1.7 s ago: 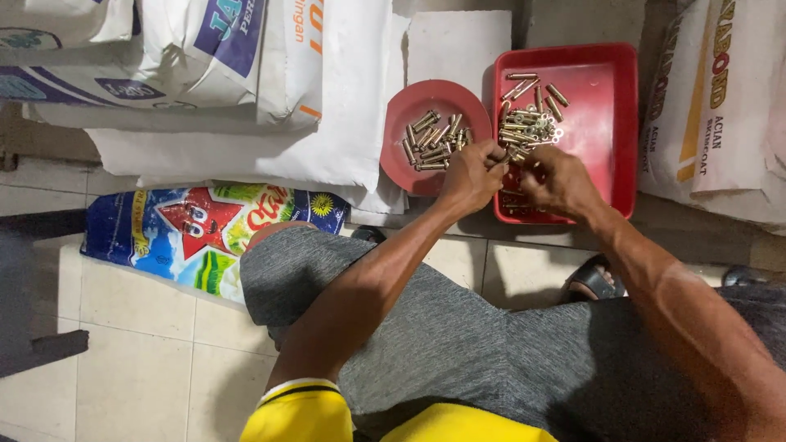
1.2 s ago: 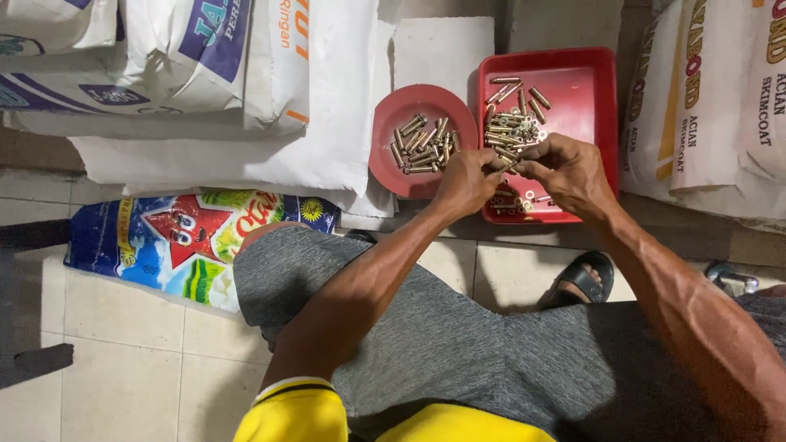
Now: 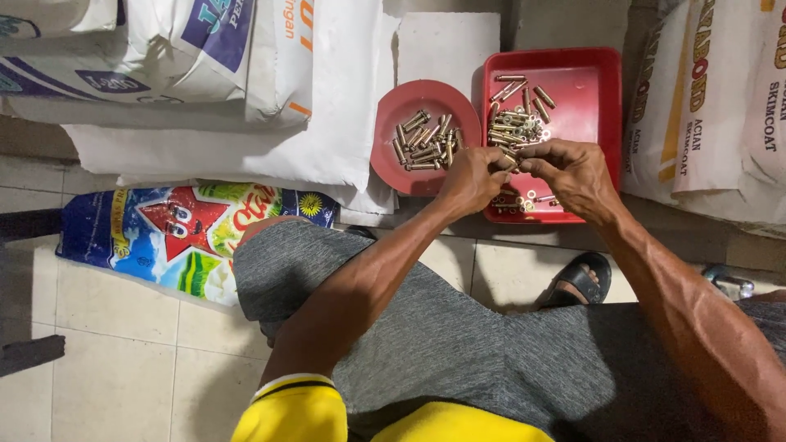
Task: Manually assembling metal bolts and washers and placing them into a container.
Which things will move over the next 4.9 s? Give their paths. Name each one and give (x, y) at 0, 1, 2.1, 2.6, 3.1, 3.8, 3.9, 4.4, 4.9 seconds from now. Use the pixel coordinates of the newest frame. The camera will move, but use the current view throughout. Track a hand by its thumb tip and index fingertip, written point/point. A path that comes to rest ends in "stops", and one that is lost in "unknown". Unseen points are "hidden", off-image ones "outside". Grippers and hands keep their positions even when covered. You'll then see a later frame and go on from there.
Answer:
brass anchor bolt: (508, 160) (509, 162) (518, 149) (487, 147) hidden hidden hidden hidden hidden
left hand: (507, 172)/(511, 166) (498, 179)/(500, 182) (508, 164)/(509, 172) (492, 162)/(495, 157) (478, 142)/(471, 120) (499, 166)/(496, 148) (497, 168)/(496, 150) (496, 173)/(497, 161) (497, 173)/(497, 167)
right hand: (520, 162)/(520, 150) (519, 160)/(527, 175) (555, 120)/(530, 163) (529, 144)/(523, 172) (515, 187)/(504, 179) (525, 204)/(523, 188) (525, 204)/(523, 191) (523, 208)/(523, 195) (517, 205)/(515, 200)

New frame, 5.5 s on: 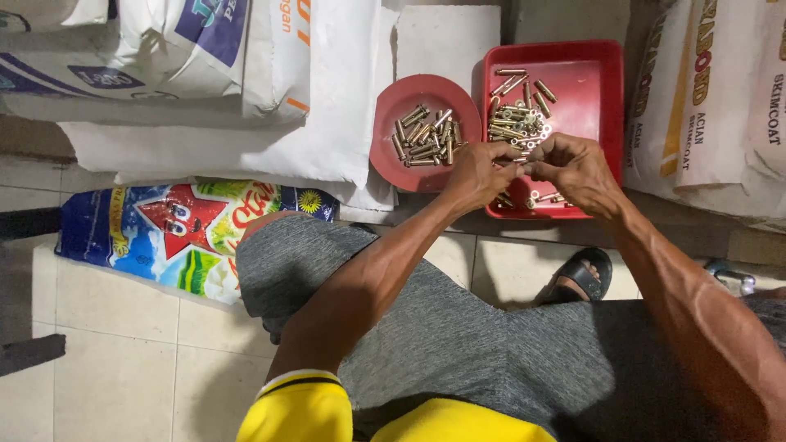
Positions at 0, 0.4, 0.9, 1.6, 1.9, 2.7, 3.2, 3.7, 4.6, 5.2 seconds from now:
brass anchor bolt: (517, 161) (497, 150) (495, 154) (519, 154) (510, 152) (497, 156) (504, 157) (507, 164) (510, 155) (517, 162)
left hand: (513, 162)/(519, 155) (506, 152)/(506, 149) (504, 163)/(506, 153) (519, 164)/(524, 156) (507, 161)/(510, 152) (496, 165)/(500, 156) (499, 168)/(501, 161) (502, 170)/(506, 166) (499, 168)/(506, 164) (506, 174)/(511, 175)
right hand: (521, 169)/(528, 158) (541, 148)/(537, 138) (542, 169)/(534, 159) (531, 157)/(531, 154) (520, 142)/(519, 146) (508, 187)/(502, 179) (520, 157)/(526, 152) (510, 167)/(519, 156) (521, 153)/(519, 139) (529, 165)/(525, 157)

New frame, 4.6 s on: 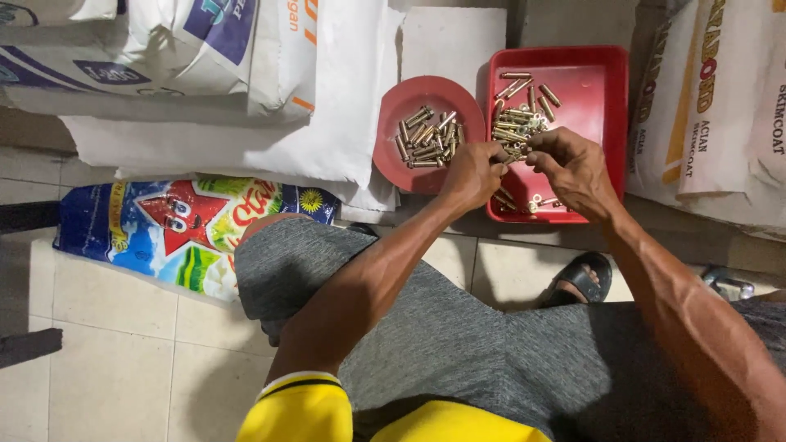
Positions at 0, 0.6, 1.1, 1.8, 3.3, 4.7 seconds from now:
left hand: (503, 170)/(510, 165) (509, 176)/(514, 177) (512, 174)/(516, 175) (511, 169)/(516, 170) (510, 178)/(514, 159) (512, 184)/(513, 176)
right hand: (525, 155)/(524, 141) (534, 168)/(530, 159) (533, 171)/(533, 162) (552, 144)/(534, 183) (543, 179)/(541, 173) (545, 149)/(543, 138)

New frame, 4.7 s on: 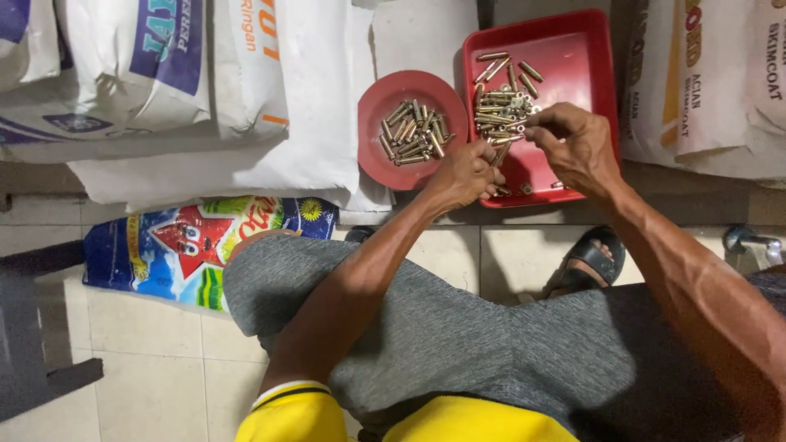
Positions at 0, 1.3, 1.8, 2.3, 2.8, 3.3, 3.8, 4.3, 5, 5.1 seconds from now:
brass anchor bolt: (501, 153) (483, 109) (452, 104) (495, 131) (528, 132) (522, 150) (521, 171) (512, 174) (451, 138) (439, 112)
left hand: (499, 171)/(500, 162) (492, 126)/(495, 116) (456, 124)/(462, 114) (488, 159)/(497, 153) (515, 155)/(524, 150) (506, 164)/(515, 161) (504, 194)/(504, 195) (507, 184)/(512, 180) (461, 146)/(469, 142) (446, 128)/(441, 119)
right hand: (526, 131)/(522, 121) (538, 98)/(533, 86) (530, 154)/(521, 140) (553, 127)/(544, 113) (542, 133)/(542, 112) (546, 151)/(540, 144) (540, 166)/(544, 184) (526, 170)/(515, 164) (575, 121)/(554, 133) (572, 121)/(560, 126)

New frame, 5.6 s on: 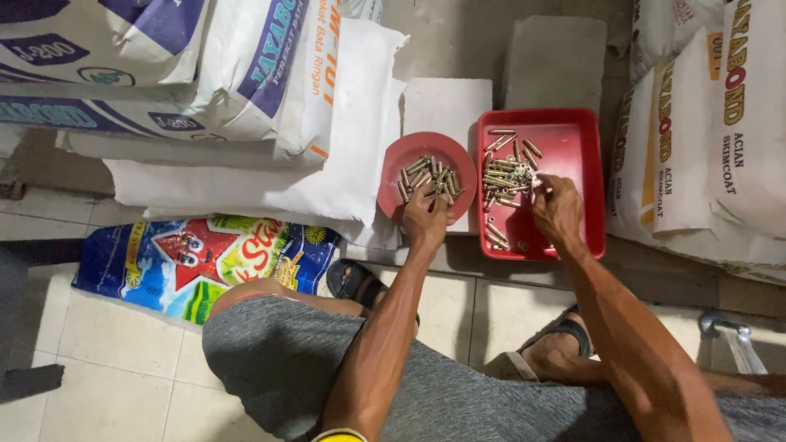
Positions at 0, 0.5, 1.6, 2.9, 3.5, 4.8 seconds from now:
brass anchor bolt: (529, 160) (532, 159) (509, 216) (496, 212) (497, 209) (514, 222)
left hand: (442, 196)/(433, 186) (444, 205)/(439, 193) (502, 214)/(512, 212) (496, 221)/(492, 217) (500, 216)/(499, 212) (506, 227)/(508, 220)
right hand: (540, 192)/(538, 181) (542, 178)/(535, 173) (526, 207)/(522, 204) (519, 189)/(522, 187) (500, 206)/(505, 198) (525, 217)/(524, 206)

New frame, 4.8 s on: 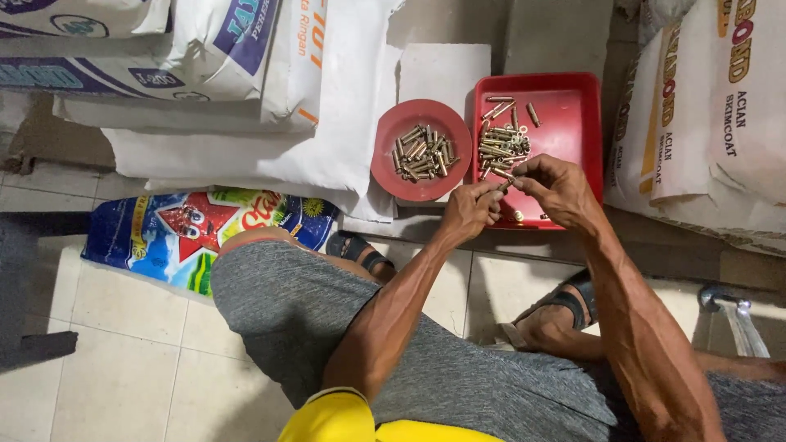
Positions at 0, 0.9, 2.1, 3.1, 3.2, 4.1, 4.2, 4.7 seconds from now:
left hand: (499, 194)/(501, 188) (505, 195)/(512, 191) (485, 186)/(490, 179) (450, 182)/(452, 171) (466, 187)/(467, 172) (480, 189)/(481, 184) (479, 190)/(482, 186) (472, 199)/(469, 194)
right hand: (515, 182)/(515, 170) (523, 181)/(528, 191) (536, 151)/(510, 168) (510, 183)/(504, 172) (510, 185)/(504, 177) (537, 187)/(536, 175) (532, 185)/(536, 173) (509, 176)/(508, 170)

